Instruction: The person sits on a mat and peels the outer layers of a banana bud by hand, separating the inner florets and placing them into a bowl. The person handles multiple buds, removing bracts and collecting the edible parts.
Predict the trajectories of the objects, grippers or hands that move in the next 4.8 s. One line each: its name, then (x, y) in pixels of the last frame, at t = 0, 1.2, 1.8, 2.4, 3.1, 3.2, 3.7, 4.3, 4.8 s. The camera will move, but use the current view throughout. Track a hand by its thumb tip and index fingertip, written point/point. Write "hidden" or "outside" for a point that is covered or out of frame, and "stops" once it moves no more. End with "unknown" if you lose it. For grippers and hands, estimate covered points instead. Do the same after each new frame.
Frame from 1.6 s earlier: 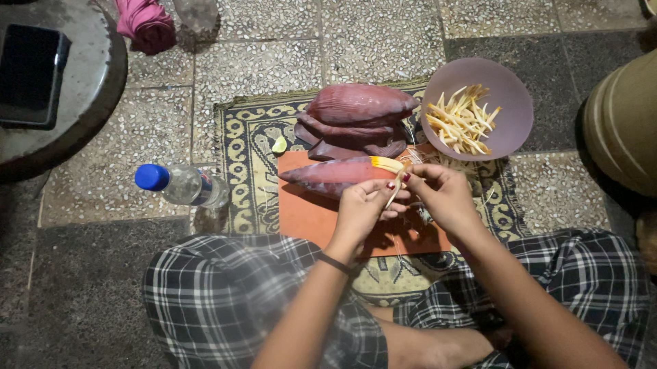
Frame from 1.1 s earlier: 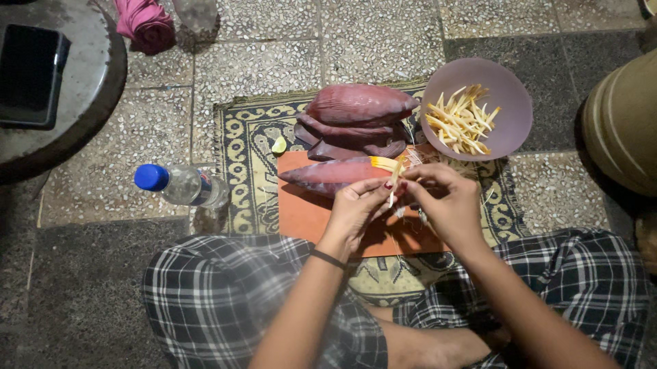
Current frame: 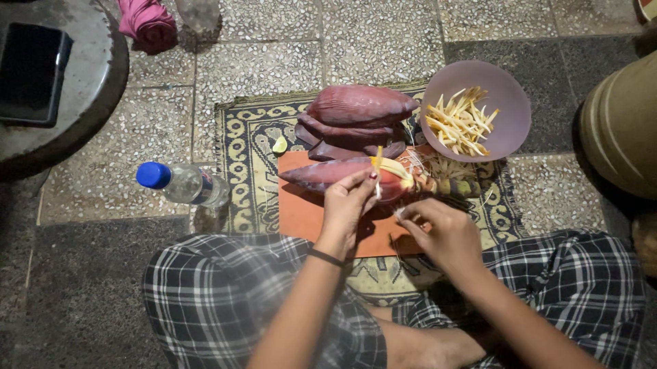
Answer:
pale yellow banana floret: (378, 172) (392, 186) (392, 183) (397, 198) (383, 182) (395, 195) (464, 140) hidden hidden
pale yellow banana floret: hidden hidden hidden hidden hidden hidden hidden (389, 173) (407, 170)
left hand: (373, 178)/(377, 171) (386, 182)/(391, 180) (383, 184)/(388, 183) (397, 196)/(406, 191) (380, 183)/(384, 181) (390, 190)/(392, 183) (373, 180)/(374, 158) (378, 183)/(363, 155) (375, 186)/(365, 157)
right hand: (403, 222)/(408, 214) (401, 187)/(404, 172) (400, 190)/(406, 164) (416, 187)/(414, 173) (412, 226)/(414, 196) (407, 223)/(410, 200) (451, 155)/(455, 147) (402, 183)/(404, 173) (414, 179)/(413, 167)

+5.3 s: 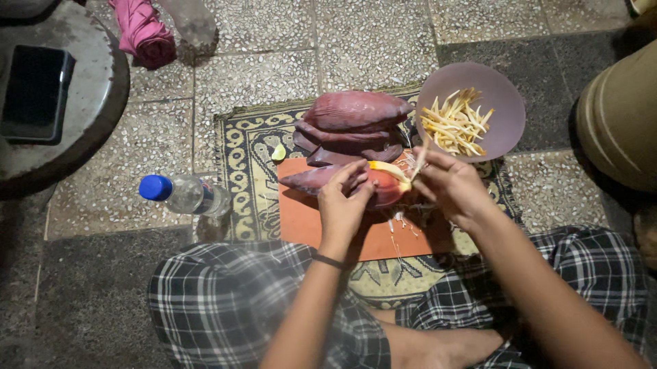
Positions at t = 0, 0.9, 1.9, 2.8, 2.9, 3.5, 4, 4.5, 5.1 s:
pale yellow banana floret: (420, 160) (389, 185) (391, 191) (388, 191) (388, 190) (388, 188) (389, 187) (388, 189) (386, 183)
left hand: (371, 184)/(364, 162) (384, 190)/(391, 196) (387, 189)/(390, 186) (382, 189)/(385, 185) (382, 189)/(386, 184) (383, 185)/(391, 184) stops
right hand: (426, 166)/(418, 152) (397, 194)/(397, 183) (401, 192)/(401, 181) (397, 188)/(397, 178) (398, 187)/(399, 178) (400, 181)/(398, 176) (397, 185)/(398, 175) (400, 182)/(402, 173) (409, 176)/(408, 167)

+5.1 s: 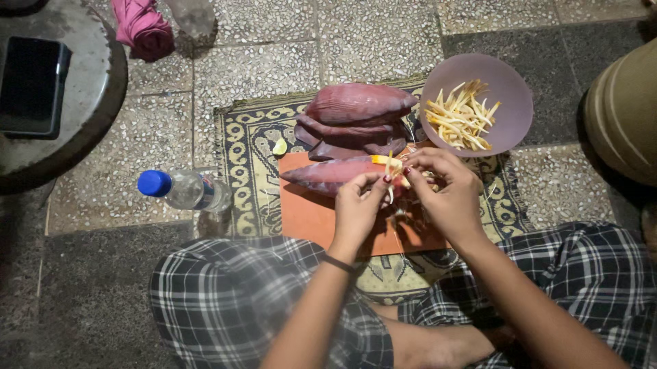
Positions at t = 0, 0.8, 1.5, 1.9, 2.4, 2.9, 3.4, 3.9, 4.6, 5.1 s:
pale yellow banana floret: (389, 178) (385, 178) (388, 178) (464, 133) hidden hidden hidden hidden hidden hidden
pale yellow banana floret: hidden hidden hidden hidden (393, 160) (428, 164) (403, 192) (395, 188) (394, 191) (387, 179)
left hand: (386, 179)/(390, 178) (381, 177)/(389, 178) (384, 175)/(394, 169) (353, 160)/(359, 148) (379, 184)/(377, 161) (376, 185)/(375, 160) (400, 190)/(400, 166) (393, 184)/(397, 182) (388, 186)/(391, 183) (379, 177)/(385, 176)
right hand: (412, 172)/(412, 162) (417, 185)/(414, 178) (395, 197)/(398, 176) (457, 136)/(466, 109) (403, 169)/(407, 157) (426, 171)/(429, 164) (408, 200)/(399, 193) (403, 199)/(403, 181) (404, 187)/(399, 179) (411, 181)/(404, 175)

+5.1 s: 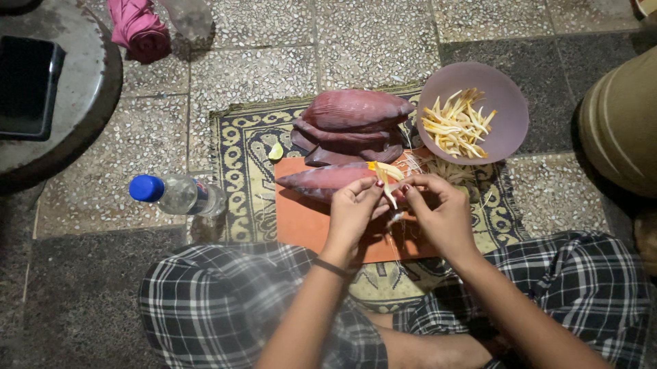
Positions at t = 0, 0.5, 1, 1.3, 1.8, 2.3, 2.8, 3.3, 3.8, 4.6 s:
purple banana bud with stalk: (341, 177) (341, 177) (341, 177) (341, 177) (341, 177) (341, 177) (341, 177) (352, 194) (353, 178) (347, 172)
pale yellow banana floret: (386, 187) (381, 188) (395, 196) (393, 191) (381, 185) (376, 182) (453, 141) hidden hidden hidden
left hand: (378, 184)/(384, 183) (375, 181)/(383, 181) (388, 191)/(394, 187) (385, 187)/(391, 185) (375, 187)/(375, 175) (371, 180)/(371, 167) (369, 181)/(366, 162) (339, 207)/(345, 154) (368, 211)/(351, 158) (368, 203)/(357, 154)
right hand: (410, 189)/(403, 182) (417, 209)/(408, 194) (403, 181)/(400, 168) (415, 174)/(409, 168) (409, 192)/(415, 184) (403, 210)/(408, 199) (446, 153)/(450, 136) (399, 191)/(391, 167) (400, 190)/(399, 167) (396, 191)/(402, 170)

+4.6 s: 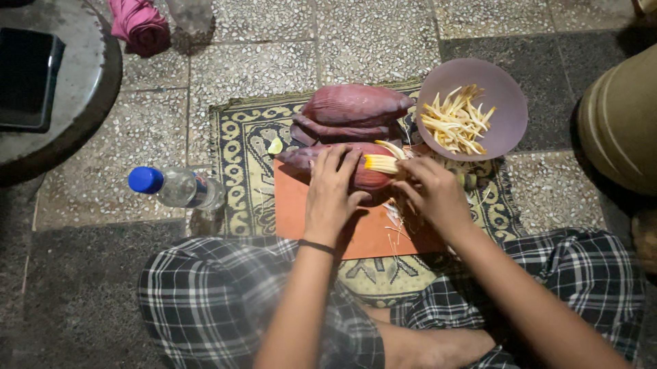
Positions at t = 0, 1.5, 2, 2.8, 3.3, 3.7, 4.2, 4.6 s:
cluster of yellow banana florets: (381, 164) (427, 159) (410, 150) (387, 170) (384, 173) (379, 174) (402, 170) (401, 169)
pale yellow banana floret: hidden hidden hidden hidden hidden hidden (397, 141) (424, 143)
left hand: (368, 197)/(358, 148) (358, 200)/(360, 151) (357, 202)/(361, 148) (379, 193)/(367, 141) (379, 193)/(373, 145) (386, 189)/(371, 141) (400, 201)/(396, 160) (408, 200)/(397, 152)
right hand: (396, 185)/(402, 165) (416, 169)/(415, 166) (409, 169)/(410, 160) (418, 175)/(401, 149) (403, 178)/(401, 154) (395, 172)/(386, 144) (410, 150)/(410, 147) (426, 154)/(419, 150)

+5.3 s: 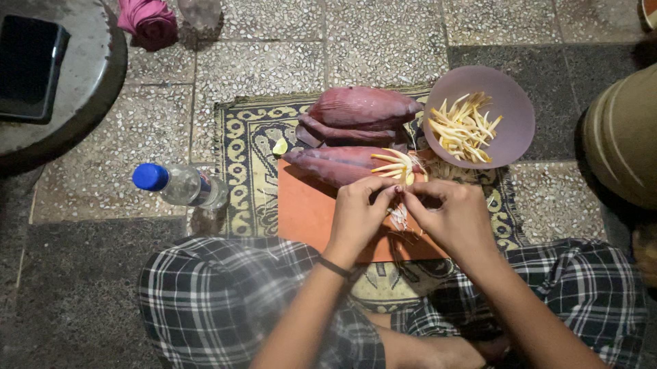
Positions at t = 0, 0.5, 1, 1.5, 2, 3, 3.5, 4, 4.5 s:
pale yellow banana floret: (400, 194) (402, 189) (401, 187) (398, 187) (391, 176) (399, 193) (398, 191) (393, 186) (364, 170)
left hand: (392, 188)/(393, 180) (391, 184)/(395, 177) (395, 185)/(398, 182) (393, 183)/(396, 180) (387, 175)/(395, 171) (392, 187)/(393, 182) (393, 180)/(395, 176) (392, 182)/(398, 180) (365, 168)/(373, 165)
right hand: (408, 195)/(412, 184) (409, 192)/(415, 188) (409, 192)/(407, 176) (406, 190)/(406, 183) (414, 181)/(411, 175) (412, 181)/(410, 170) (419, 175)/(413, 170) (422, 179)/(418, 171) (416, 206)/(414, 188)

